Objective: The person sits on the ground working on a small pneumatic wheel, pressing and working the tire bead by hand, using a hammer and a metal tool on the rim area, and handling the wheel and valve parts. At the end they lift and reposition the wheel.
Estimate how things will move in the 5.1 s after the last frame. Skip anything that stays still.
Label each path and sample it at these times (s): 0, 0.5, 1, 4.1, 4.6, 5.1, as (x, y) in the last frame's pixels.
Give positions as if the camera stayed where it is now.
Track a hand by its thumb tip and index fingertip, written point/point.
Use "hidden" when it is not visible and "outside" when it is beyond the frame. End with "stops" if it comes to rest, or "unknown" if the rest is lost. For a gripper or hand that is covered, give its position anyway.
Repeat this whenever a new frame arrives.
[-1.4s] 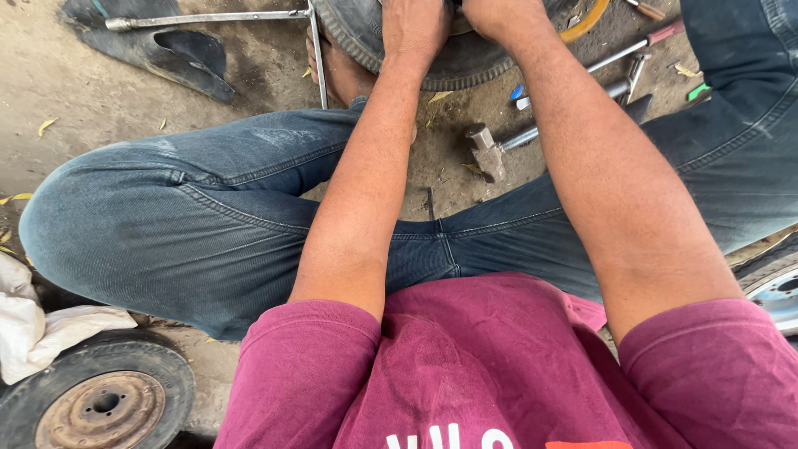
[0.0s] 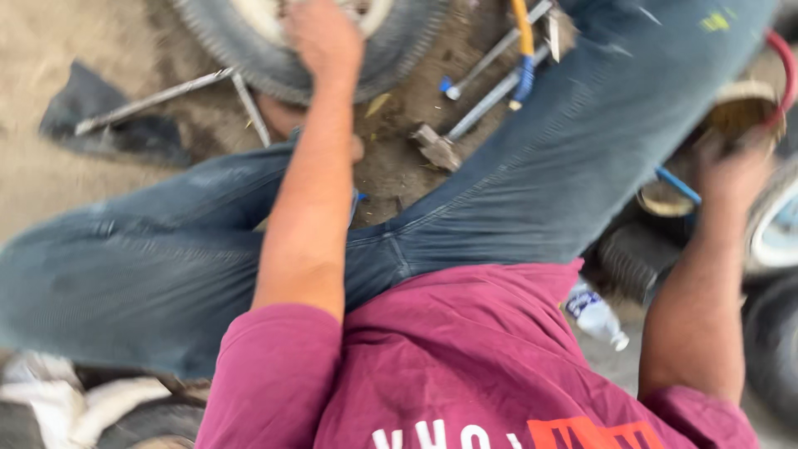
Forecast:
small tire on cream rim: (318, 12) outside outside stops
metal T-handle socket wrench: (187, 87) (187, 87) (187, 87) (162, 94) (168, 129) (192, 141)
blue tire pressure gauge with hose: (683, 187) (773, 104) outside hidden (744, 145) (677, 198)
right hand: (712, 135)/(733, 134) (778, 147)/(794, 144) (333, 22)/(354, 13) (783, 102)/(795, 90) (752, 157)/(764, 153) (636, 111)/(639, 95)

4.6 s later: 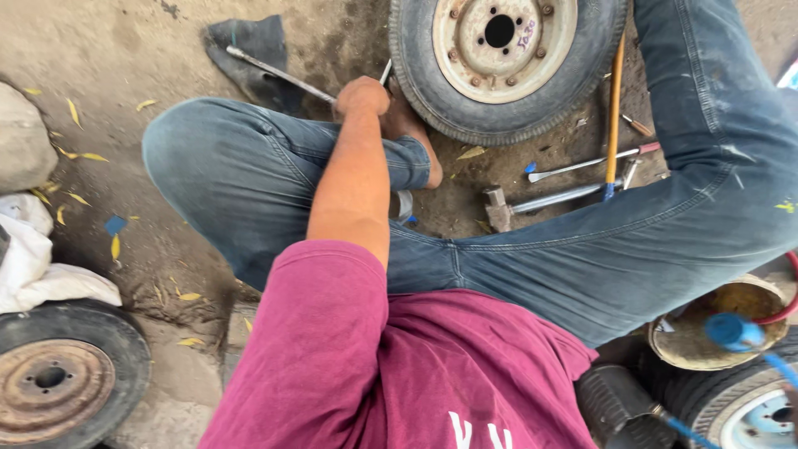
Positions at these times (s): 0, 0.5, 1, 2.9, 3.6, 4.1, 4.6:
small tire on cream rim: (501, 35) (501, 35) (501, 35) (501, 41) (498, 6) (507, 49) (489, 13)
metal T-handle socket wrench: (305, 86) (315, 104) (304, 100) (316, 106) stops
blue tire pressure gauge with hose: (742, 339) (682, 352) (682, 352) hidden hidden hidden hidden
flat dark phone: hidden (689, 259) (628, 211) hidden (506, 26) (433, 217) (354, 199)
left hand: (379, 96)/(370, 90) (373, 45)/(363, 43) (361, 54)/(362, 64) (411, 62)/(405, 38) (493, 16)/outside (418, 207)/(411, 197) (343, 162)/(333, 171)
right hand: (747, 351)/(756, 354) (679, 262)/(686, 251) (620, 207)/(624, 205) (475, 26)/outside (432, 113)/(463, 70) (494, 78)/(496, 92) outside/(509, 15)

